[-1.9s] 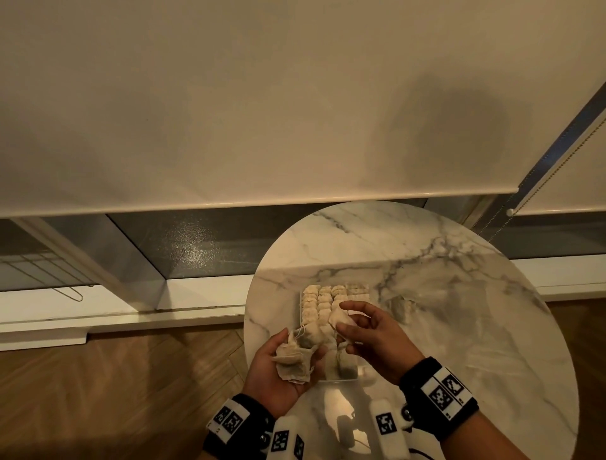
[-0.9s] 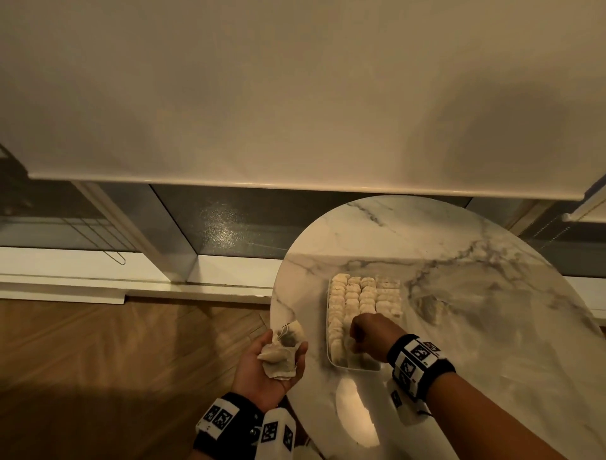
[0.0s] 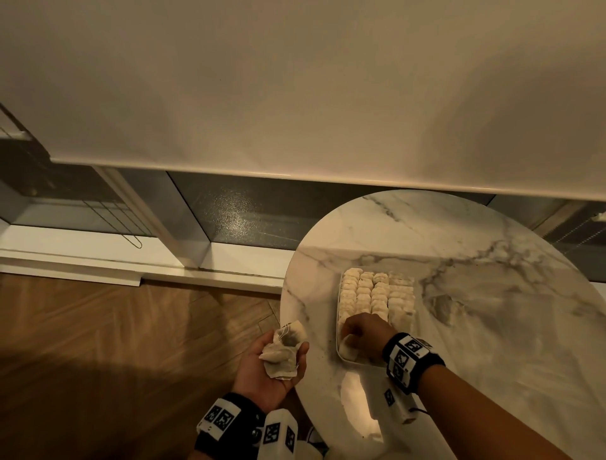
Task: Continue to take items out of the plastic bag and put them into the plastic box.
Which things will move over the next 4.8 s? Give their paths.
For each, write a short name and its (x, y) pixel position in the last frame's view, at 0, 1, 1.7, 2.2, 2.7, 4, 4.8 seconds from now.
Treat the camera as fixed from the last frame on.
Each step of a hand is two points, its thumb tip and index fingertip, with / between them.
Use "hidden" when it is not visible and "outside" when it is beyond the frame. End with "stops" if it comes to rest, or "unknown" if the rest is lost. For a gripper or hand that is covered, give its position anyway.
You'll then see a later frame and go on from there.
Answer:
bunch of white tea bags: (280, 357) (289, 346) (299, 342) (319, 342) (315, 341) (295, 341) (293, 347)
white tea bag: (292, 334) (300, 324) (311, 321) (334, 323) (350, 326) (366, 350) (364, 349)
left hand: (276, 331)/(299, 332) (286, 319)/(307, 324) (299, 315)/(321, 322) (324, 311)/(344, 315) (321, 311)/(343, 315) (297, 314)/(314, 313) (294, 319)/(312, 317)
right hand: (352, 339)/(344, 337) (360, 324)/(350, 321) (352, 337)/(336, 330) (340, 324)/(341, 311) (353, 325)/(353, 308) (371, 339)/(370, 337) (370, 343)/(372, 335)

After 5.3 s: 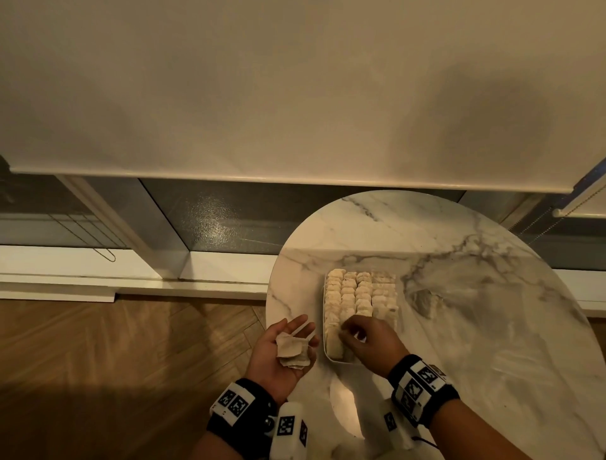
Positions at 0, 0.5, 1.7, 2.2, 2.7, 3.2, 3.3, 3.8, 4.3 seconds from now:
bunch of white tea bags: (294, 350) (316, 347) (301, 354) (295, 355) (295, 361) (322, 344) (327, 343) (318, 352) (312, 353)
white tea bag: hidden (321, 350) (373, 342) (369, 345) stops
white tea bag: hidden hidden hidden hidden hidden (324, 343) (328, 340) (361, 315) (389, 318)
left hand: (290, 321)/(310, 319) (308, 313)/(331, 310) (296, 327)/(314, 323) (290, 328)/(308, 325) (291, 334)/(308, 329) (301, 313)/(332, 308) (299, 312)/(334, 308) (323, 327)/(332, 315) (317, 328)/(323, 317)
right hand: (338, 334)/(339, 332) (319, 375)/(315, 339) (378, 329)/(380, 335) (375, 338)/(373, 338) (378, 336)/(374, 333) (318, 370)/(318, 338) (316, 362)/(316, 330) (370, 305)/(374, 310) (404, 318)/(393, 308)

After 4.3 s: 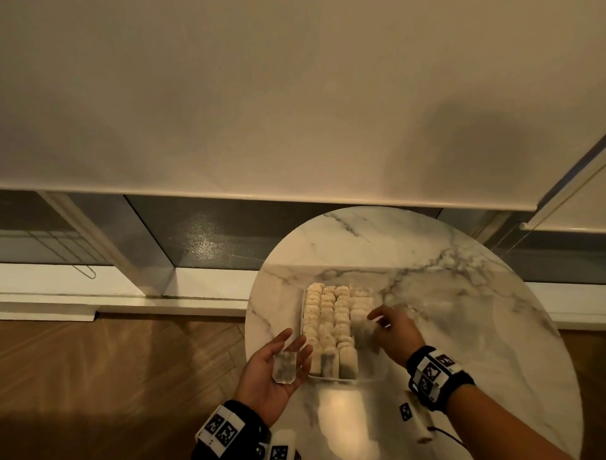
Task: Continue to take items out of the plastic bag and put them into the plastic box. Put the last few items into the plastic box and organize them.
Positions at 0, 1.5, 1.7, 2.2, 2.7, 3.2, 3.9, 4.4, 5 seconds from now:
bunch of white tea bags: (285, 367) (272, 360) (278, 355) (289, 345) (324, 351) (319, 357) (315, 356) (315, 356) hidden
left hand: (290, 342)/(298, 331) (277, 334)/(287, 328) (282, 328)/(291, 321) (278, 321)/(298, 323) (302, 358)/(296, 351) (307, 369)/(301, 357) (318, 364)/(306, 351) (313, 365)/(304, 350) (337, 350)/(330, 332)
right hand: (379, 330)/(368, 321) (360, 339)/(362, 342) (347, 339)/(341, 332) (294, 351)/(293, 348) (330, 340)/(331, 340) (319, 346)/(316, 344) (314, 346)/(312, 342) (313, 347)/(311, 343) (388, 339)/(387, 330)

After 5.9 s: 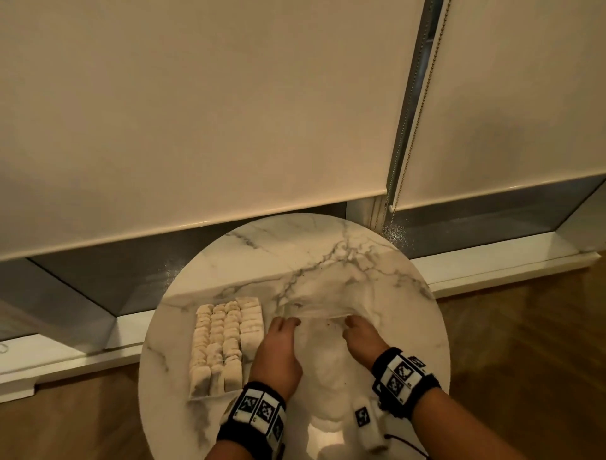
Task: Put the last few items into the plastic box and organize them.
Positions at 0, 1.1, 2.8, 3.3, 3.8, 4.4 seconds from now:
clear plastic bag: (327, 318) hidden (355, 332) (350, 324) (355, 312) (357, 323)
small bunch of white tea bags: (297, 308) hidden (306, 322) (330, 333) (355, 345) (378, 376)

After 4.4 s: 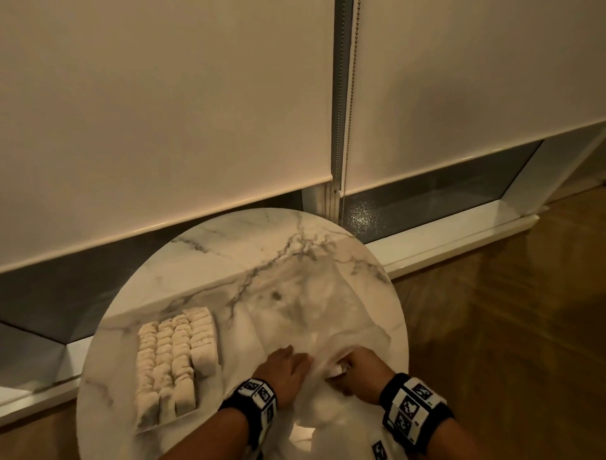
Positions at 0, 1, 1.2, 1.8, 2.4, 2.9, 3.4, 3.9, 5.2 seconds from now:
small bunch of white tea bags: (337, 370) (226, 371) (189, 390) (126, 410) (117, 390) (117, 388) (94, 396) (75, 411) (134, 390)
white tea bag: hidden hidden hidden (140, 406) (137, 367) (143, 361) (182, 359) (194, 370) hidden
left hand: (309, 363)/(306, 353) (212, 343)/(248, 339) (185, 369)/(208, 360) (119, 395)/(146, 375) (115, 375)/(140, 361) (115, 372)/(133, 361) (89, 383)/(111, 370) (70, 397)/(93, 383) (117, 364)/(156, 361)
right hand: (331, 388)/(334, 391) (243, 375)/(216, 358) (183, 406)/(176, 376) (139, 393)/(136, 373) (149, 358)/(143, 344) (154, 351)/(155, 352) (186, 351)/(184, 353) (193, 371)/(195, 371) (126, 378)/(139, 359)

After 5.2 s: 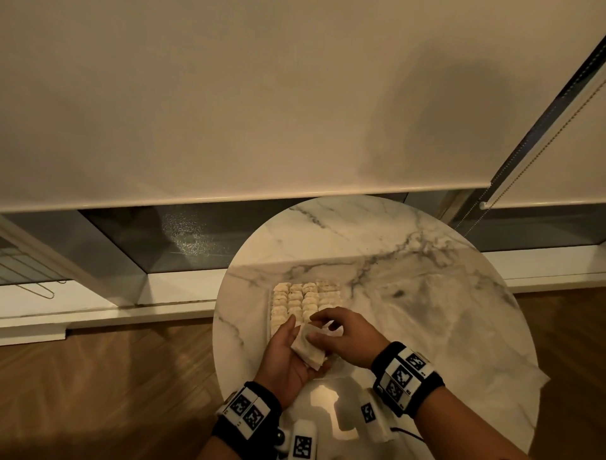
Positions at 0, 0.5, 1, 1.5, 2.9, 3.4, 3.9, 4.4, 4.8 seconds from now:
small bunch of white tea bags: (309, 345) (310, 355) (301, 354) (309, 349) (258, 355) (253, 354) (256, 352) (269, 345) (301, 334)
white tea bag: hidden hidden hidden (313, 343) (334, 340) (329, 334) (325, 331) (329, 328) hidden
left hand: (295, 318)/(324, 324) (290, 323)/(321, 332) (284, 326)/(311, 332) (304, 337)/(314, 330) (261, 353)/(256, 339) (255, 353)/(250, 337) (259, 352)/(253, 335) (271, 343)/(266, 332) (291, 325)/(298, 322)
right hand: (308, 333)/(309, 318) (308, 342)/(314, 337) (308, 346)/(316, 340) (321, 336)/(329, 339) (350, 335)/(338, 327) (345, 347)/(327, 344) (331, 331)/(317, 330) (336, 338)/(332, 326) (296, 345)/(295, 328)

